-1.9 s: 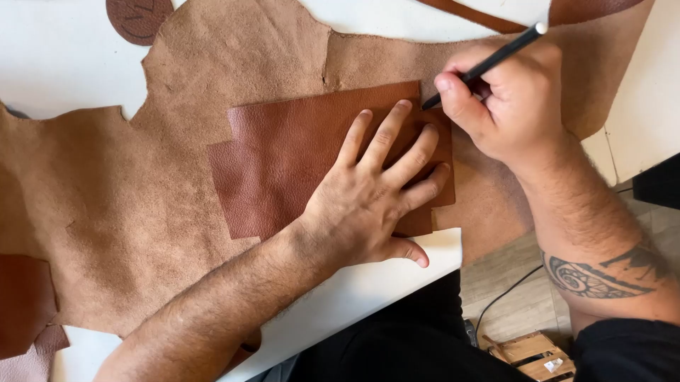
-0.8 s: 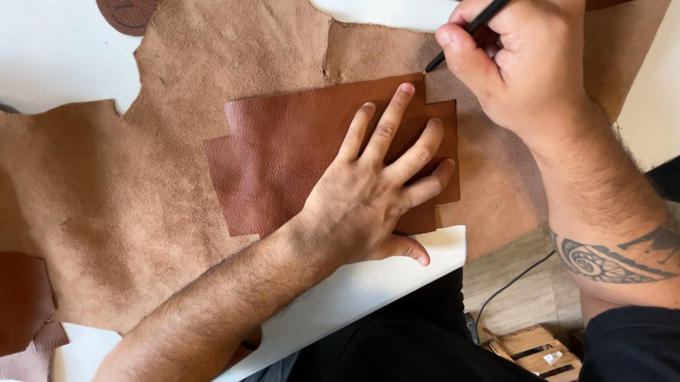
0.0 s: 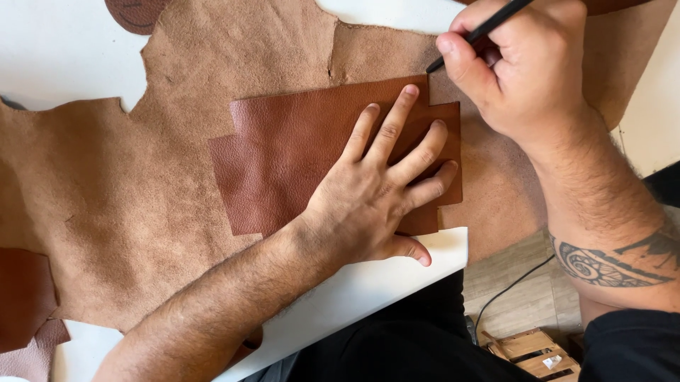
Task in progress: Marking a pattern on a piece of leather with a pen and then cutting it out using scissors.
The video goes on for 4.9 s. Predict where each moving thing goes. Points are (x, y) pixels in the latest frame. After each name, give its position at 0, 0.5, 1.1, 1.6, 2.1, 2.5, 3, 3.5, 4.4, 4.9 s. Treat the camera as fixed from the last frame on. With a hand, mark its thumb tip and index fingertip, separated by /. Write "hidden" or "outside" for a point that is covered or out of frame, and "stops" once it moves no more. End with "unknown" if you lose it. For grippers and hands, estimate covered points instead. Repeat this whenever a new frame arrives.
black pen: (484, 29) (456, 46) (499, 21) (477, 46) (457, 63) (477, 49) (465, 52) (433, 69) (423, 65) (410, 49)
left hand: (433, 271)/(453, 167) (437, 268)/(453, 168) (413, 180)/(434, 148) (409, 172)/(429, 123) (414, 174)/(430, 122) (401, 207)/(398, 129) (377, 229)/(370, 127) (374, 235)/(373, 128) stops
right hand: (444, 28)/(458, 44) (407, 47)/(425, 64) (461, 15)/(447, 34) (436, 36)/(432, 51) (414, 51)/(410, 65) (431, 41)/(427, 55) (418, 44)/(424, 49) (385, 60)/(396, 61) (377, 63)/(386, 61) (370, 59)/(373, 56)

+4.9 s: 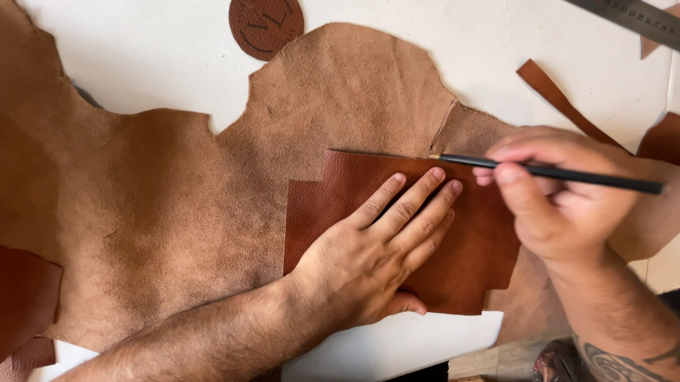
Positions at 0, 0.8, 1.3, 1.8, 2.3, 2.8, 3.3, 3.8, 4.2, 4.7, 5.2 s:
black pen: (547, 172) (522, 170) (536, 171) (530, 173) (517, 180) (501, 179) (516, 175) (485, 177) (438, 172) (415, 169) (421, 158)
left hand: (428, 316)/(453, 208) (424, 311)/(452, 207) (426, 254)/(449, 206) (400, 288)/(398, 198) (405, 306)/(403, 200) (404, 306)/(401, 201) (404, 307)/(400, 200) (405, 307)/(401, 201) (403, 309)/(401, 197) stops
right hand: (501, 166)/(495, 157) (471, 151)/(474, 154) (494, 158)/(492, 153) (483, 155)/(483, 155) (470, 158)/(475, 162) (452, 160)/(457, 161) (468, 154)/(474, 158) (433, 155)/(440, 157) (389, 153)/(396, 151) (365, 150)/(375, 147) (365, 147)/(379, 142)

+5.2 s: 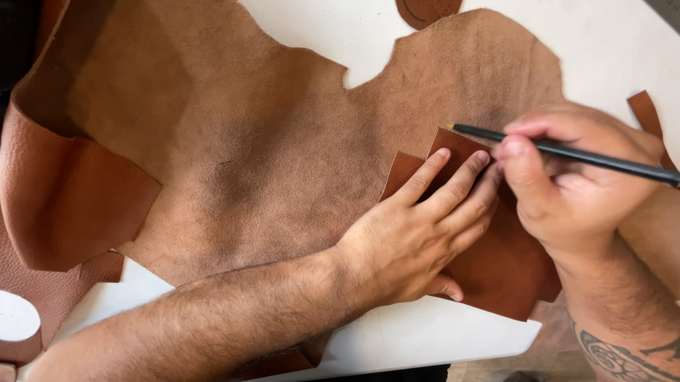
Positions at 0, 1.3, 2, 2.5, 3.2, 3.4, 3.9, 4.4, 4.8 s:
black pen: (566, 152) (560, 136) (554, 139) (557, 142) (541, 155) (538, 158) (525, 178) (504, 184) (500, 183)
left hand: (461, 298)/(498, 193) (465, 295)/(500, 198) (465, 295)/(504, 200) (469, 297)/(503, 202) (466, 297)/(504, 207) (466, 294)/(503, 207) (470, 295)/(498, 202) (471, 296)/(500, 206) (472, 297)/(501, 207)
right hand: (513, 130)/(511, 130) (504, 119)/(494, 122) (502, 122)/(496, 121) (497, 133)/(492, 124) (486, 143)/(484, 140) (482, 145)/(479, 143) (463, 162)/(464, 153) (448, 166)/(449, 157) (447, 167)/(448, 155)

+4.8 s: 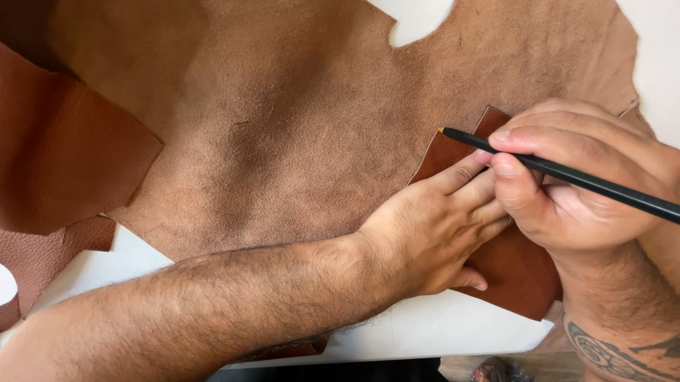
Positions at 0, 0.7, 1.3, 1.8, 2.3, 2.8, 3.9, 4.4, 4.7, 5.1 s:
black pen: (565, 174) (556, 169) (614, 74) (586, 106) (555, 134) (536, 127) (488, 176) (467, 221) (461, 231) (462, 237)
left hand: (488, 294)/(532, 201) (488, 295)/(533, 206) (492, 213)/(502, 190) (466, 261)/(479, 204) (486, 261)/(471, 190) (488, 261)/(468, 189) (488, 256)/(463, 188) (489, 263)/(467, 191) stops
right hand: (502, 149)/(500, 137) (501, 150)/(501, 137) (656, 67)/(642, 74) (579, 100)/(551, 97) (492, 125)/(486, 119) (489, 117)/(485, 116) (436, 174)/(442, 173) (407, 220)/(413, 209) (401, 235)/(405, 216) (400, 238)/(406, 222)

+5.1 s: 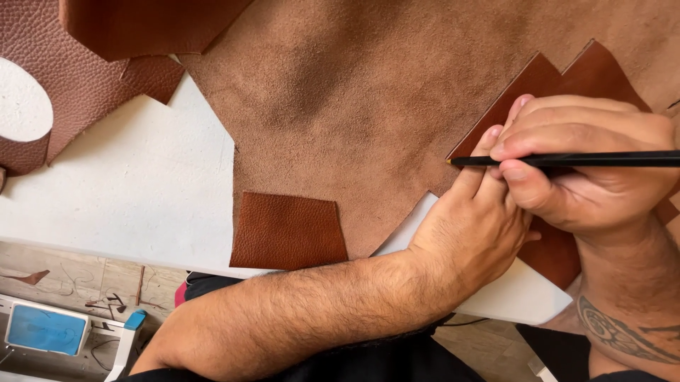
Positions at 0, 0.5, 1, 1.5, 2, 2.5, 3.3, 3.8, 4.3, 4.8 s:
black pen: (574, 160) (577, 147) (649, 68) (594, 181) (557, 183) (562, 183) (573, 188) (585, 192) (575, 196) (555, 200)
left hand: (542, 225)/(551, 144) (541, 226)/(552, 143) (526, 173)/(520, 156) (475, 161)/(475, 163) (464, 166)/(468, 164) (468, 168)/(471, 165) (476, 178)/(477, 183) (475, 176)/(473, 181) (471, 173)/(471, 184) (472, 178)/(468, 186)
right hand: (500, 158)/(501, 148) (537, 145)/(524, 143) outside/(668, 64) (564, 185)/(545, 179) (518, 181)/(506, 172) (520, 179)/(513, 174) (524, 183)/(515, 181) (529, 184)/(521, 183) (517, 189)/(514, 191) (505, 201)/(497, 203)

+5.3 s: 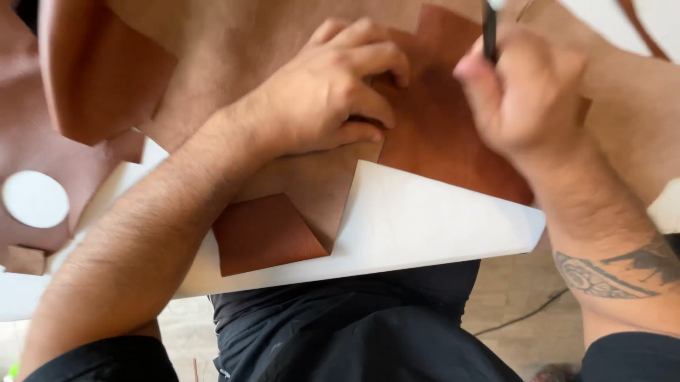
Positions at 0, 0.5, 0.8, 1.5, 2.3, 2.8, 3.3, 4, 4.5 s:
black pen: (490, 27) outside (676, 9) (676, 9) (676, 9) hidden hidden hidden hidden
notched reddish-brown leather template: (475, 106) (478, 109) (305, 92) (133, 106) stops
large tan suede leather hide: (372, 48) (372, 48) (372, 48) (372, 48) (372, 48) (397, 64) (405, 84) (405, 90) (408, 89)
large metal scissors with black handles: hidden hidden outside outside outside (527, 311) (538, 283) (511, 287) (528, 284)
left hand: (381, 144)/(383, 128) (405, 120)/(391, 126) outside/(192, 19) (68, 194)/(56, 178) (482, 199)/(539, 177) (578, 204)/(586, 194) (564, 255)/(576, 237) (570, 246)/(570, 235) (578, 250)/(573, 240)
right hand: (469, 59)/(478, 50) (678, 11)/outside outside outside (656, 366)/(642, 270) (515, 344)/(496, 315) (512, 306)/(500, 286) (490, 308)/(492, 303) (506, 305)/(506, 286)

